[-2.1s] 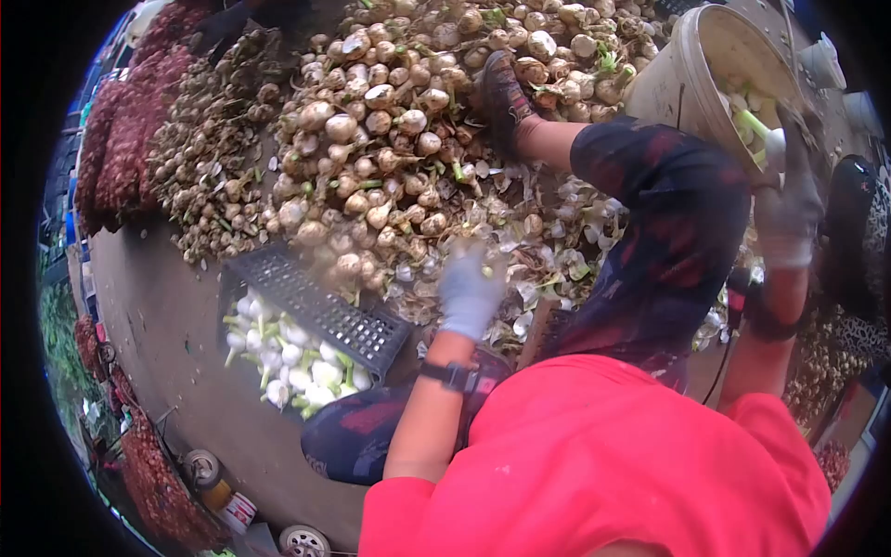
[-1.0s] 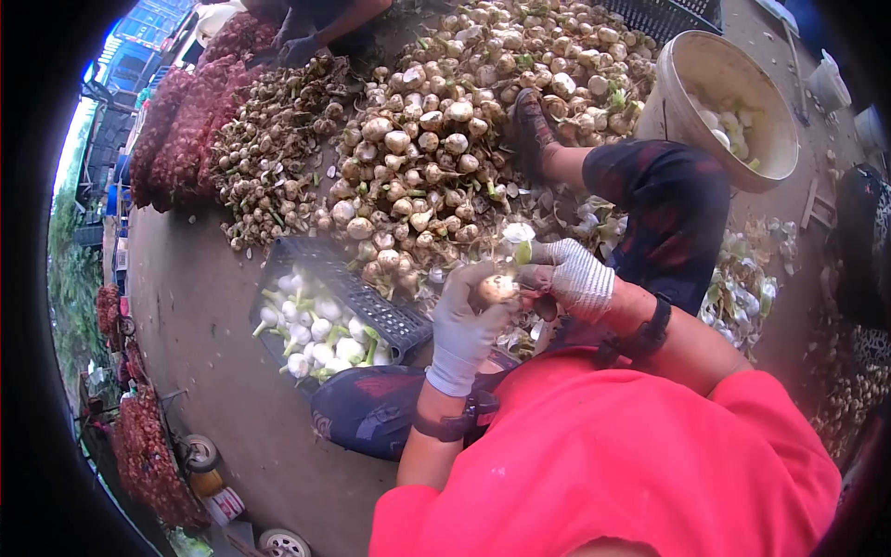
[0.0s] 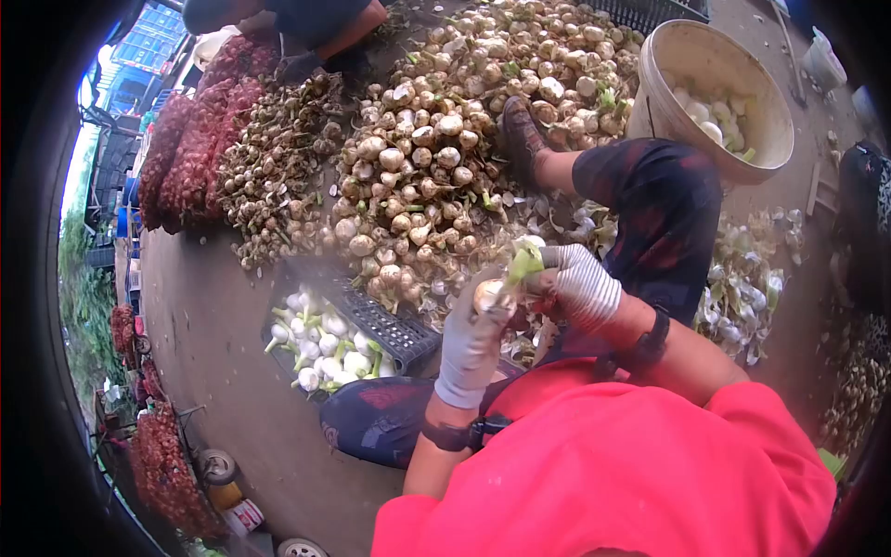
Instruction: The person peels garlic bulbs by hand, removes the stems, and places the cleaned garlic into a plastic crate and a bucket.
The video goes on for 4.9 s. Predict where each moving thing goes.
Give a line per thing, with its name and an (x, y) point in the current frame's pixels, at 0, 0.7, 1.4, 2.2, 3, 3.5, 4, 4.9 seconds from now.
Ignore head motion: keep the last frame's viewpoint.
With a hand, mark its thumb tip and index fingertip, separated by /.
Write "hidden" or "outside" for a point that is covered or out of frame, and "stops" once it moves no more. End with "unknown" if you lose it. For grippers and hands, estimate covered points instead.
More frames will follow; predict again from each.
garlic bulb with stem: (491, 295) (506, 309) (480, 296) (495, 315) (678, 74) hidden hidden hidden
garlic bulb with stem: hidden hidden hidden hidden hidden (499, 201) (480, 282) (469, 316)
left hand: (500, 302)/(495, 264) (496, 316)/(494, 280) (473, 310)/(467, 297) (480, 335)/(489, 327) (483, 238)/(471, 219) (502, 213)/(496, 190) (493, 297)/(470, 254) (484, 329)/(459, 293)
right hand: (526, 276)/(516, 279) (524, 290)/(512, 284) (544, 291)/(542, 264) (518, 290)/(528, 279) (677, 129)/(659, 97) (527, 192)/(529, 192) (489, 262)/(497, 282) (511, 305)/(499, 301)

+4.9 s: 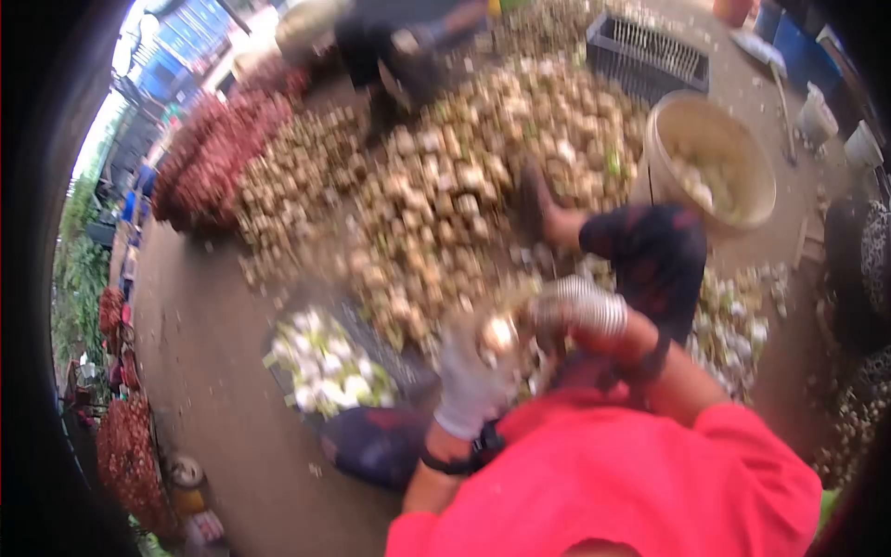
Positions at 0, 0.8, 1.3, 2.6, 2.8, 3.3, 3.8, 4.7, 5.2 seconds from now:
garlic bulb with stem: (497, 334) (509, 355) (518, 350) (529, 352) (524, 372) (494, 312) hidden hidden hidden
left hand: (507, 349)/(491, 314) (516, 358)/(511, 332) (513, 350)/(509, 323) (515, 348)/(516, 350) (505, 363)/(506, 357) (475, 314)/(483, 312) (473, 261)/(454, 237) (492, 346)/(483, 304) (475, 332)/(490, 307)
right hand: (537, 324)/(522, 325) (534, 348)/(524, 349) (550, 354)/(539, 357) (532, 328)/(526, 324) (518, 366)/(515, 360) (558, 325)/(534, 285) (635, 233)/(623, 211) (499, 313)/(505, 330) (522, 338)/(514, 349)

